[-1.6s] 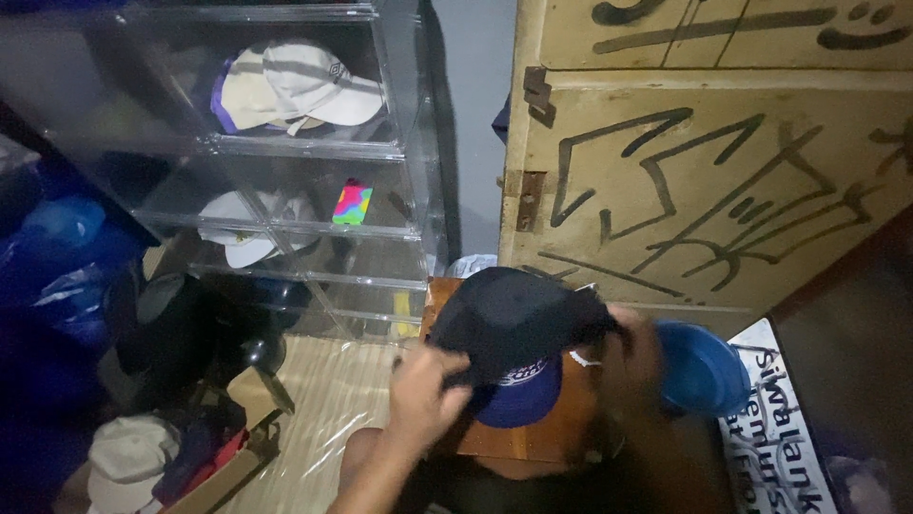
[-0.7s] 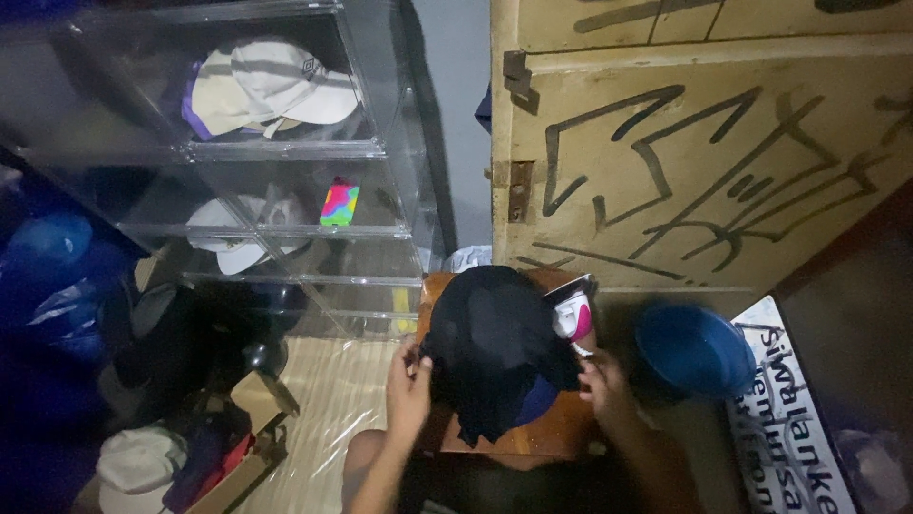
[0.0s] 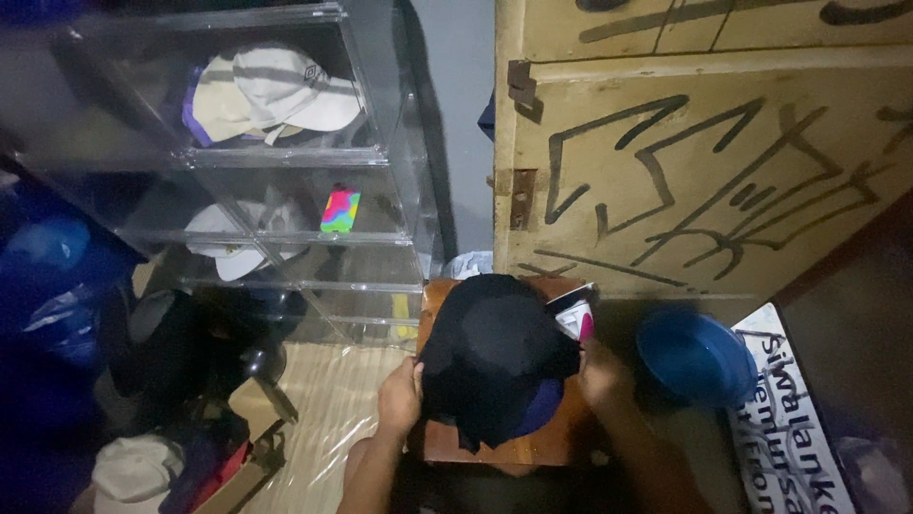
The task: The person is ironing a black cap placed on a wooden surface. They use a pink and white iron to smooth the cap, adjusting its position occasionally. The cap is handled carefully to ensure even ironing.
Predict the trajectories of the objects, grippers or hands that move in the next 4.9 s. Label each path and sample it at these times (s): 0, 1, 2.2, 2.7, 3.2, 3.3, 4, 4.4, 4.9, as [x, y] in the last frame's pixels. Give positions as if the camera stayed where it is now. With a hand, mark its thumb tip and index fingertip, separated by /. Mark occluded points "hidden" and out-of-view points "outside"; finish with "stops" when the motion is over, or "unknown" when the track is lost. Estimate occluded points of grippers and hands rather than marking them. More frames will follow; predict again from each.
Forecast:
black cloth: [494, 354] [493, 387] [470, 393] [465, 390] [465, 393] [468, 391] [486, 385] [478, 385] [472, 383]
blue cap with white logo: [535, 403] hidden [542, 372] [525, 359] [514, 352] hidden hidden hidden hidden
left hand: [421, 365]/[419, 371] [436, 335]/[415, 340] [453, 318]/[461, 323] [440, 301]/[440, 313] [390, 315]/[386, 305] [386, 326]/[380, 311] [463, 373]/[451, 336] stops
right hand: [581, 355]/[584, 341] [523, 351]/[524, 322] [534, 465]/[544, 442] [544, 474]/[548, 457] [551, 495]/[555, 450] [555, 460]/[554, 443] [578, 362]/[572, 357] [541, 380]/[545, 355] [516, 367]/[510, 336]

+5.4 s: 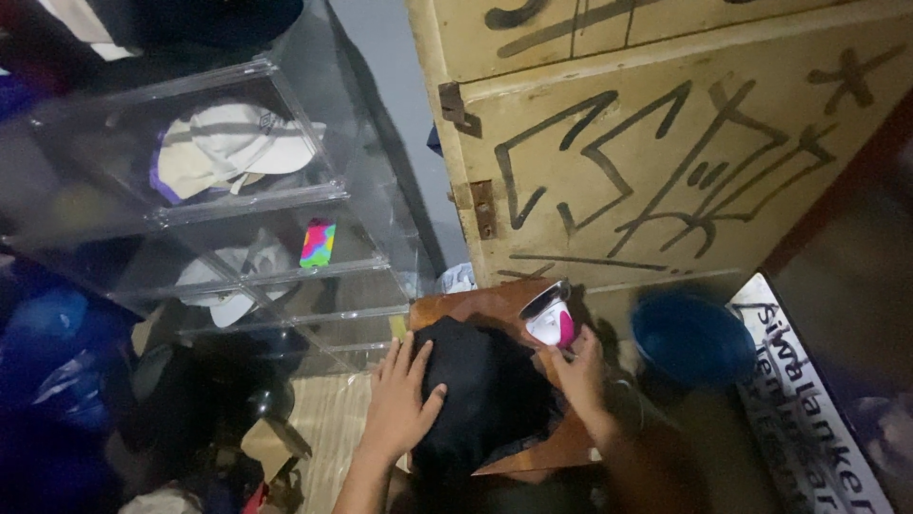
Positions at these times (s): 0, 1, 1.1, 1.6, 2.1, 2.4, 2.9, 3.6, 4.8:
pink and white iron: [549, 317] [540, 423] [546, 434] [545, 431] [544, 423] [543, 427] [541, 430] [542, 411] [538, 433]
left hand: [442, 388]/[431, 344] [456, 380]/[424, 336] [457, 383]/[424, 337] [460, 385]/[425, 338] [464, 383]/[426, 335] [465, 384]/[424, 334] [467, 384]/[427, 334] [464, 378]/[429, 334] [461, 370]/[420, 331]
right hand: [550, 348]/[584, 326] [552, 393]/[546, 383] [557, 406]/[548, 398] [553, 400]/[551, 390] [552, 391]/[549, 382] [561, 425]/[563, 406] [560, 425]/[559, 408] [552, 377]/[546, 371] [553, 425]/[555, 407]

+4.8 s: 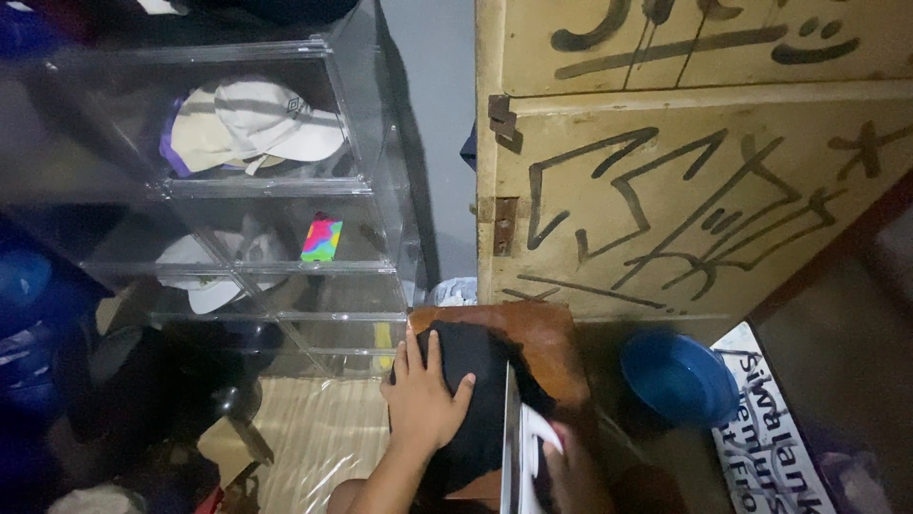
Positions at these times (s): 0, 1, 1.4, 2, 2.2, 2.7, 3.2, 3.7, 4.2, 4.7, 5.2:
black cloth: [468, 400] [463, 403] [457, 409] [460, 406] [462, 405] [459, 405] [456, 405] [457, 404] [458, 403] [464, 404] [439, 400]
pink and white iron: [531, 450] [528, 429] [525, 438] [523, 410] [518, 386] [518, 384] [520, 384] [518, 386] [522, 386] [544, 431] [488, 389]
left hand: [471, 377]/[432, 333] [472, 383]/[433, 338] [468, 384]/[429, 340] [464, 377]/[430, 338] [462, 375]/[427, 337] [456, 377]/[427, 339] [454, 375]/[429, 339] [453, 375]/[426, 340] [453, 376]/[430, 341] [460, 380]/[428, 343] [470, 442]/[386, 401]
right hand: [548, 442]/[549, 425] [544, 409]/[547, 377] [554, 420]/[543, 387] [544, 373]/[542, 372] [535, 347]/[532, 352] [533, 349]/[532, 352] [538, 354]/[538, 354] [539, 352]/[535, 355] [535, 361]/[540, 352] [559, 404]/[556, 375] [514, 371]/[498, 349]

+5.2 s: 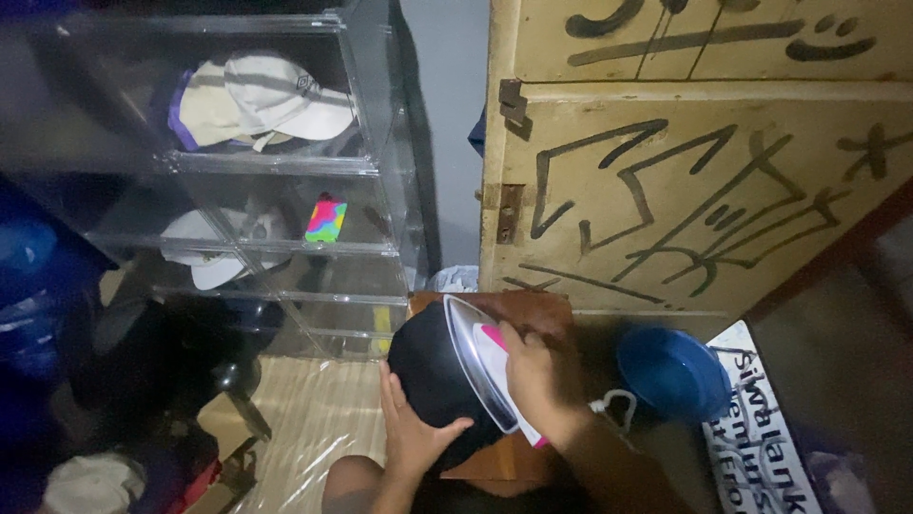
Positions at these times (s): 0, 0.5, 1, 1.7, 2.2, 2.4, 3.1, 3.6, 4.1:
black cloth: [442, 377] [444, 376] [446, 377] [461, 371] [468, 369] [469, 370] [495, 391] [507, 393] [525, 385]
pink and white iron: [492, 367] [513, 390] [519, 397] [566, 313] [553, 318] [555, 318] [562, 311] stops
left hand: [470, 419]/[391, 375] [471, 420]/[396, 377] [470, 420]/[402, 376] [468, 419]/[404, 374] [460, 419]/[408, 371] [457, 419]/[404, 372] [466, 425]/[442, 397] [463, 419]/[457, 403] [456, 373]/[444, 349]
right hand: [517, 351]/[503, 329] [538, 381]/[530, 351] [547, 393]/[539, 367] [574, 321]/[590, 323] [564, 325]/[579, 318] [559, 347]/[574, 320] [562, 374]/[557, 369] [572, 389]/[570, 382] [600, 353]/[595, 346]

